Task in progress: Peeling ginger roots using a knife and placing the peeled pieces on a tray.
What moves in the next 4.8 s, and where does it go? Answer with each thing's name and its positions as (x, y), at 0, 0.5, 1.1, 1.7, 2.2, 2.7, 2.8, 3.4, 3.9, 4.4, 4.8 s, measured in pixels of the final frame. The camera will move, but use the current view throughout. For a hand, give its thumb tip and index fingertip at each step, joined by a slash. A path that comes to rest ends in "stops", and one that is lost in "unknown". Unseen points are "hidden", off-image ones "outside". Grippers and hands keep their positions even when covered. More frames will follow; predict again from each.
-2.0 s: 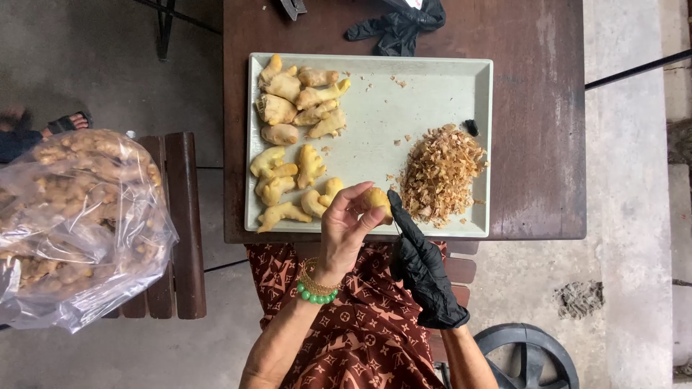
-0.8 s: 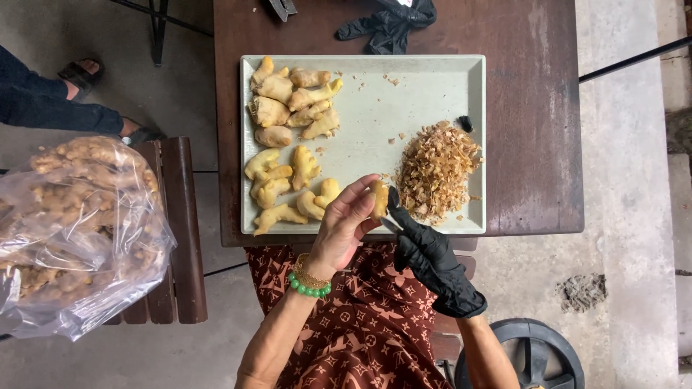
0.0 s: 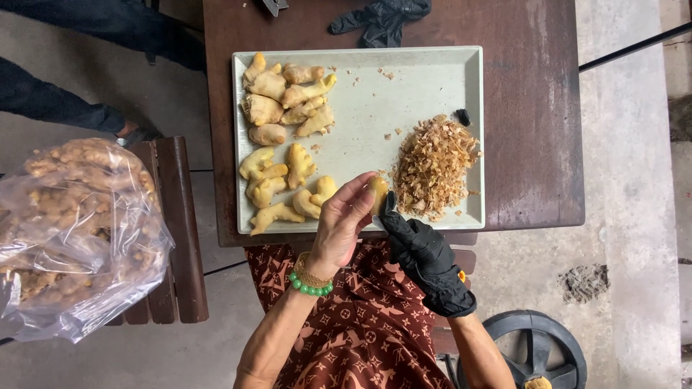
small ginger piece: (377, 194) (382, 198) (384, 203) (385, 200) (383, 201) (383, 199) (384, 193) (377, 206) (387, 218) (385, 191) (387, 187)
knife with orange handle: (381, 224) (390, 226) (384, 233) (387, 224) (389, 224) (406, 214) (403, 218) (401, 219) (407, 210) (413, 199) (398, 204)
left hand: (370, 193)/(371, 171) (374, 197)/(376, 176) (375, 199)/(381, 180) (377, 202)/(381, 184) (376, 200)/(382, 182) (374, 193)/(378, 173) (379, 198)/(376, 171) (386, 211)/(373, 194) (393, 221)/(384, 210) (376, 193)/(377, 165) (384, 195)/(384, 168)
right hand: (386, 243)/(383, 218) (388, 246)/(387, 216) (389, 250)/(388, 225) (393, 237)/(392, 210) (388, 236)/(389, 202) (397, 229)/(395, 194) (402, 227)/(397, 193) (400, 233)/(396, 201) (408, 207)/(402, 180) (411, 210)/(407, 170) (390, 215)/(393, 183)

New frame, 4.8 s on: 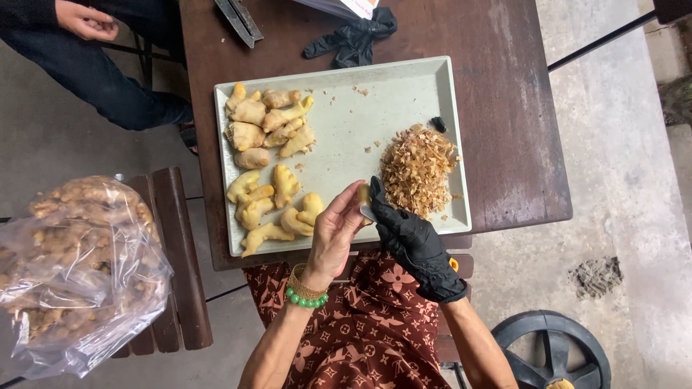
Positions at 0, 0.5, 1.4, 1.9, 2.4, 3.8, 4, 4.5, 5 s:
small ginger piece: (364, 199) (365, 204) (366, 209) (364, 211) (363, 214) (366, 221) (370, 231) (335, 238) (247, 246)
knife with orange handle: (370, 215) (377, 219) (371, 225) (384, 224) (378, 224) (416, 263) (422, 269) (421, 240) (414, 243)
left hand: (361, 208)/(361, 181) (361, 215)/(361, 188) (364, 223)/(362, 193) (367, 226)/(363, 193) (367, 228)/(363, 199) (365, 227)/(365, 202) (368, 232)/(368, 211) (343, 253)/(334, 225) (258, 252)/(246, 235)
right hand: (363, 227)/(364, 196) (371, 227)/(373, 186) (361, 237)/(365, 198) (374, 235)/(373, 198) (370, 234)/(368, 202) (407, 196)/(405, 165) (404, 204)/(398, 186) (416, 196)/(400, 206) (409, 200)/(399, 211)

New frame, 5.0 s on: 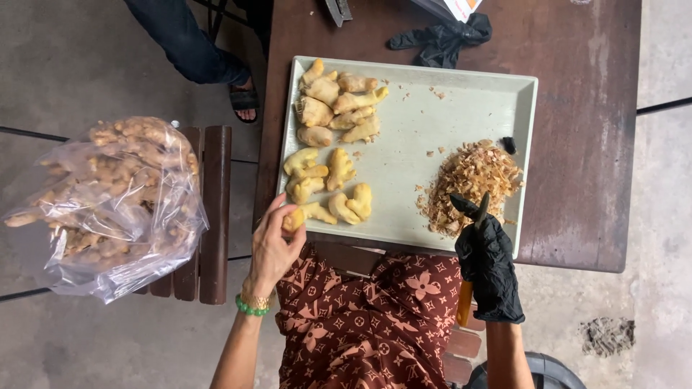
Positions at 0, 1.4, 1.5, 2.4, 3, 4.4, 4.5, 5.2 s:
small ginger piece: (294, 219) (404, 219) (413, 221) (435, 212) (407, 218) (433, 211) (434, 210) (439, 217)
knife with orange handle: (472, 257) (433, 246) (427, 251) (444, 244) (528, 261) (440, 237) stops
left hand: (303, 228)/(296, 208) (401, 222)/(405, 196) (410, 222)/(413, 198) (434, 216)/(433, 195) (407, 227)/(407, 206) (431, 211)/(434, 190) (432, 212)/(433, 191) (435, 213)/(440, 197)
right hand: (478, 213)/(463, 222) (456, 241)/(453, 241) (446, 244)/(447, 241) (441, 259)/(443, 240) (515, 226)/(524, 207) (437, 259)/(437, 232) stops

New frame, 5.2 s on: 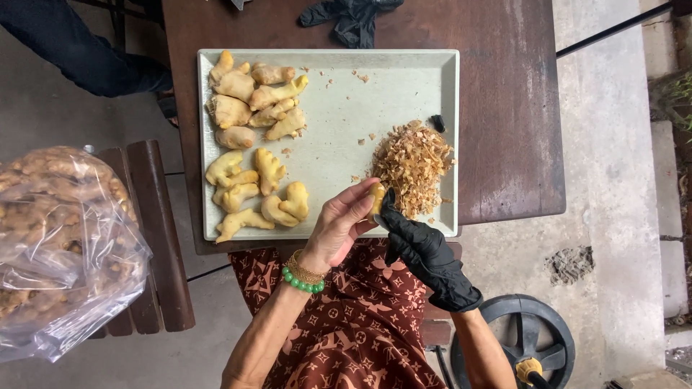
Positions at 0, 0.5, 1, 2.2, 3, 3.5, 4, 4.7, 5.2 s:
knife with orange handle: (381, 220) (389, 221) (397, 216) (386, 219) (387, 217) (392, 215) (382, 216) stops
left hand: (371, 197)/(376, 178) (373, 200)/(379, 181) (376, 207)/(379, 182) (378, 223)/(375, 180) (374, 218)/(375, 180) (376, 217)/(375, 182) (376, 219)/(379, 183) (380, 225)/(379, 186) (374, 228)/(375, 193)
right hand: (381, 243)/(376, 215) (389, 236)/(385, 201) (403, 232)/(395, 205) (395, 234)/(390, 201) (388, 231)/(384, 195) (400, 222)/(391, 194) (382, 231)/(380, 196) (391, 231)/(387, 203) (393, 233)/(387, 208)

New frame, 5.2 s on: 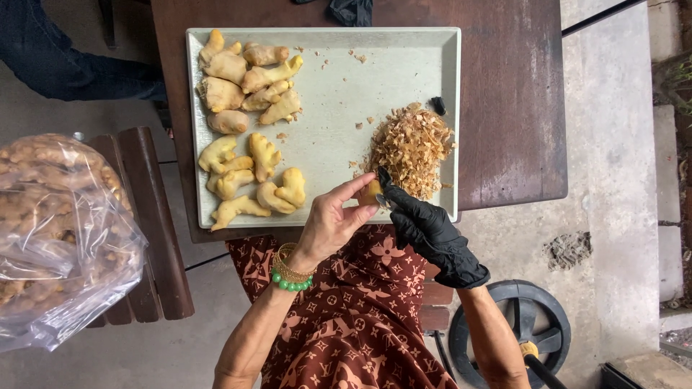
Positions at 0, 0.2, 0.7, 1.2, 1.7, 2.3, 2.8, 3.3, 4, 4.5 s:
small ginger piece: (370, 192) (370, 192) (375, 194) (371, 181) (372, 183) (370, 180) (369, 177) (362, 176) (374, 184) (374, 183)
left hand: (373, 214)/(373, 178) (373, 212)/(374, 175) (372, 198)/(379, 168) (370, 186)/(369, 161) (371, 187)/(372, 162) (365, 178)/(363, 152) (366, 181)/(360, 155) (367, 182)/(355, 161) (369, 188)/(372, 160) (367, 188)/(371, 160)
right hand: (392, 219)/(386, 194) (379, 213)/(380, 190) (395, 216)/(386, 184) (379, 218)/(377, 185) (387, 210)/(384, 188) (382, 220)/(381, 183) (387, 220)/(383, 184) (371, 214)/(373, 185) (386, 216)/(384, 177) (378, 214)/(377, 190)

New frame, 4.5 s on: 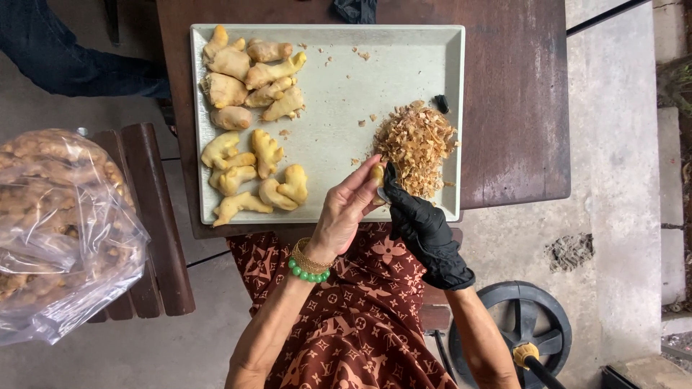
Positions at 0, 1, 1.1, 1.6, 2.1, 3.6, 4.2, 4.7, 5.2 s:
small ginger piece: (376, 179) (379, 182) (378, 177) (378, 175) (384, 196) (375, 188) (270, 189) (175, 183) (186, 180)
knife with orange handle: (385, 197) (399, 191) (386, 191) (383, 190) (390, 188) (378, 207) (434, 167) (462, 132) (477, 191)
left hand: (370, 184)/(374, 156) (372, 186)/(378, 158) (375, 181)/(381, 155) (373, 188)/(379, 155) (378, 197)/(385, 168) (369, 193)/(374, 165) (265, 191)/(257, 163) (170, 188)/(154, 177) (181, 181)/(167, 169)
right hand: (381, 210)/(379, 185) (402, 203)/(396, 170) (379, 208)/(383, 171) (386, 207)/(383, 178) (391, 207)/(388, 174) (377, 223)/(372, 186) (433, 173)/(430, 159) (465, 131)/(464, 116) (474, 129)/(470, 122)

